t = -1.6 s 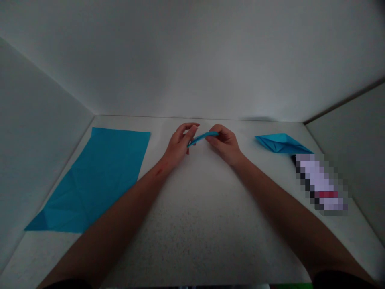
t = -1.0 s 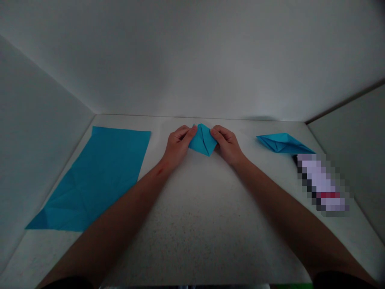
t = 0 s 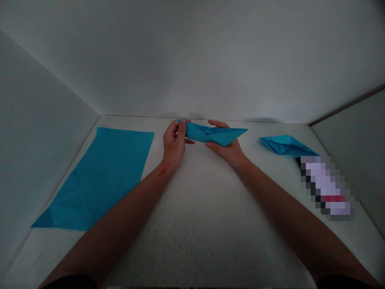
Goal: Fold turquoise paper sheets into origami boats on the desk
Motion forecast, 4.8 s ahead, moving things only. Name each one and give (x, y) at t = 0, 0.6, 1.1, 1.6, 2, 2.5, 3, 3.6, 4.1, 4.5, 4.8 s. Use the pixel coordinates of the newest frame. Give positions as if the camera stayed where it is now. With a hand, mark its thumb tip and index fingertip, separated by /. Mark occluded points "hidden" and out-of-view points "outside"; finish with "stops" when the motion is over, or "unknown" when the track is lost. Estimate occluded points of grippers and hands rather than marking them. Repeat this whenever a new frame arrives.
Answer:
turquoise origami boat: (212, 134) (209, 132) (205, 126) (220, 126) (310, 138) (287, 145) stops
turquoise paper sheet: (104, 176) (104, 176) (104, 176) (104, 176) (104, 176) (104, 176) (169, 182) (209, 181) (206, 186) (209, 190) (200, 171)
left hand: (185, 119)/(189, 123) (203, 132)/(197, 130) (186, 119)/(187, 130) (209, 126)/(201, 140) (292, 140)/(285, 140) (182, 142)/(175, 121) (190, 184)/(179, 164) (192, 146)/(180, 137) (193, 137)/(181, 139) (191, 131)/(180, 134) (162, 108)/(157, 119)
right hand: (204, 146)/(208, 123) (214, 131)/(215, 140) (246, 115)/(228, 115) (200, 141)/(201, 142) (195, 141)/(197, 143) (200, 141)/(198, 141) (212, 124)/(208, 129) (236, 116)/(223, 128) (231, 116)/(222, 126) (229, 119)/(221, 124) (222, 123)/(222, 115)

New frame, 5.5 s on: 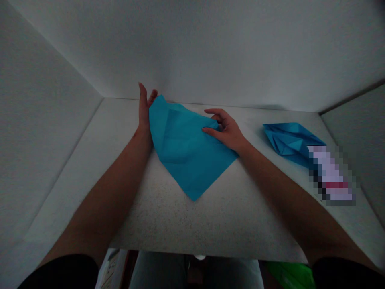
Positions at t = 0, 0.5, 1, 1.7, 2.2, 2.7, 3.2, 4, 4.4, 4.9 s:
turquoise paper sheet: (189, 146) (202, 116) (200, 113) (202, 117) (199, 101) (200, 117) (200, 121) (203, 120) (203, 125) (203, 125)
left hand: (145, 76)/(160, 96) (187, 112)/(186, 105) (180, 103)/(182, 100) (183, 103)/(180, 95) (171, 95)/(170, 95) (185, 116)/(188, 116) (197, 128)/(192, 117) (198, 134)/(199, 114) (202, 140)/(199, 111) (199, 134)/(195, 113)
right hand: (203, 130)/(205, 112) (222, 111)/(231, 90) (225, 108)/(224, 110) (224, 108)/(229, 97) (221, 112)/(223, 110) (218, 122)/(214, 122) (207, 130)/(204, 128) (208, 127)/(211, 114) (208, 131)/(212, 113) (209, 131)/(213, 112)

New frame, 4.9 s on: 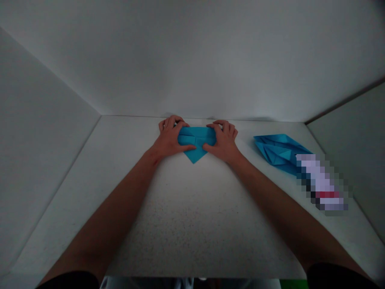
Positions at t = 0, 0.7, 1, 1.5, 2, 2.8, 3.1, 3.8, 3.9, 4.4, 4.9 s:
turquoise paper sheet: (196, 141) (195, 140) (195, 140) (197, 125) (193, 132) (193, 152) (195, 152) (194, 149) (194, 149) (194, 148) (200, 148)
left hand: (194, 147)/(189, 127) (190, 138)/(186, 128) (191, 141)/(183, 132) (187, 126)/(174, 113) (174, 136)/(177, 136) (179, 162)/(180, 159) (178, 165)/(173, 162) (178, 155)/(178, 148) (181, 159)/(177, 148) (181, 160)/(175, 149) (178, 159)/(179, 157)
right hand: (204, 143)/(207, 126) (201, 140)/(201, 134) (200, 142)/(202, 135) (204, 141)/(197, 139) (207, 135)/(225, 108) (214, 160)/(208, 158) (214, 158)/(215, 157) (216, 150)/(213, 143) (214, 151)/(214, 142) (212, 155)/(215, 149) (212, 161)/(213, 154)

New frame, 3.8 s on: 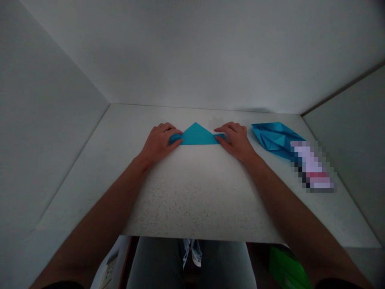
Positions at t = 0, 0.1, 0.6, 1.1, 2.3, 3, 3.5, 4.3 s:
turquoise paper sheet: (196, 136) (196, 136) (196, 135) (202, 134) (204, 133) (200, 134) (201, 136) (200, 129)
left hand: (181, 140)/(181, 134) (184, 144)/(180, 134) (184, 145)/(178, 135) (181, 144)/(182, 142) (182, 136)/(180, 129) (183, 137)/(178, 124) (182, 133)/(179, 136) (181, 130)/(169, 129)
right hand: (217, 137)/(214, 131) (215, 138)/(214, 130) (213, 141)/(216, 136) (213, 147)/(213, 141) (221, 134)/(215, 133) (218, 138)/(218, 118) (217, 138)/(216, 131) (220, 135)/(226, 132)

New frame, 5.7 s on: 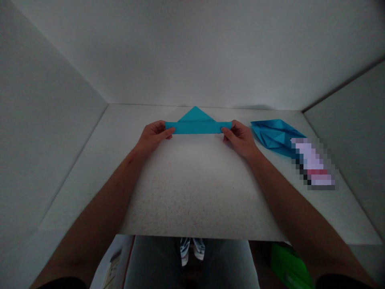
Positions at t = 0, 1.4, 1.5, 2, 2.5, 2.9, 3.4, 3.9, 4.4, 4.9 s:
turquoise paper sheet: (197, 123) (194, 140) (191, 139) (188, 135) (188, 140) (192, 139) (191, 143) (189, 140) (188, 144) (192, 140)
left hand: (175, 130)/(170, 130) (176, 131)/(173, 127) (175, 129)/(171, 126) (170, 125)/(166, 122) (174, 127)/(170, 123) (173, 129)/(171, 125) (173, 128)/(173, 128) (170, 125)/(171, 126) stops
right hand: (222, 130)/(227, 134) (215, 136)/(215, 132) (214, 139)/(213, 133) (215, 143)/(213, 122) (212, 142)/(208, 136) (216, 137)/(216, 133) (220, 141)/(212, 134) (217, 140)/(211, 129) (211, 144)/(213, 142) (215, 137)/(214, 135)

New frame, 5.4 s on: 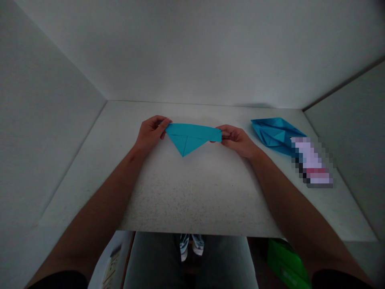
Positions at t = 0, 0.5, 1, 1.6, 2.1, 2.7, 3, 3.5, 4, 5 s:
turquoise paper sheet: (188, 137) (195, 145) (200, 137) (193, 137) (196, 130) (199, 129) (198, 130) (199, 134) (200, 130) (201, 120)
left hand: (171, 119)/(170, 124) (178, 130)/(175, 131) (195, 142)/(197, 132) (193, 136)/(188, 126) (184, 127)/(178, 125) (185, 128)/(186, 130) (189, 136)/(183, 126) (188, 133)/(182, 132) (186, 129)/(187, 126) (185, 131)/(187, 127)
right hand: (219, 144)/(213, 135) (217, 134)/(217, 134) (208, 140)/(212, 140) (205, 148)/(211, 144) (209, 138)/(214, 131) (215, 130)/(212, 131) (210, 135)/(211, 127) (210, 133)/(212, 132) (220, 125)/(215, 123) (222, 125)/(216, 113)

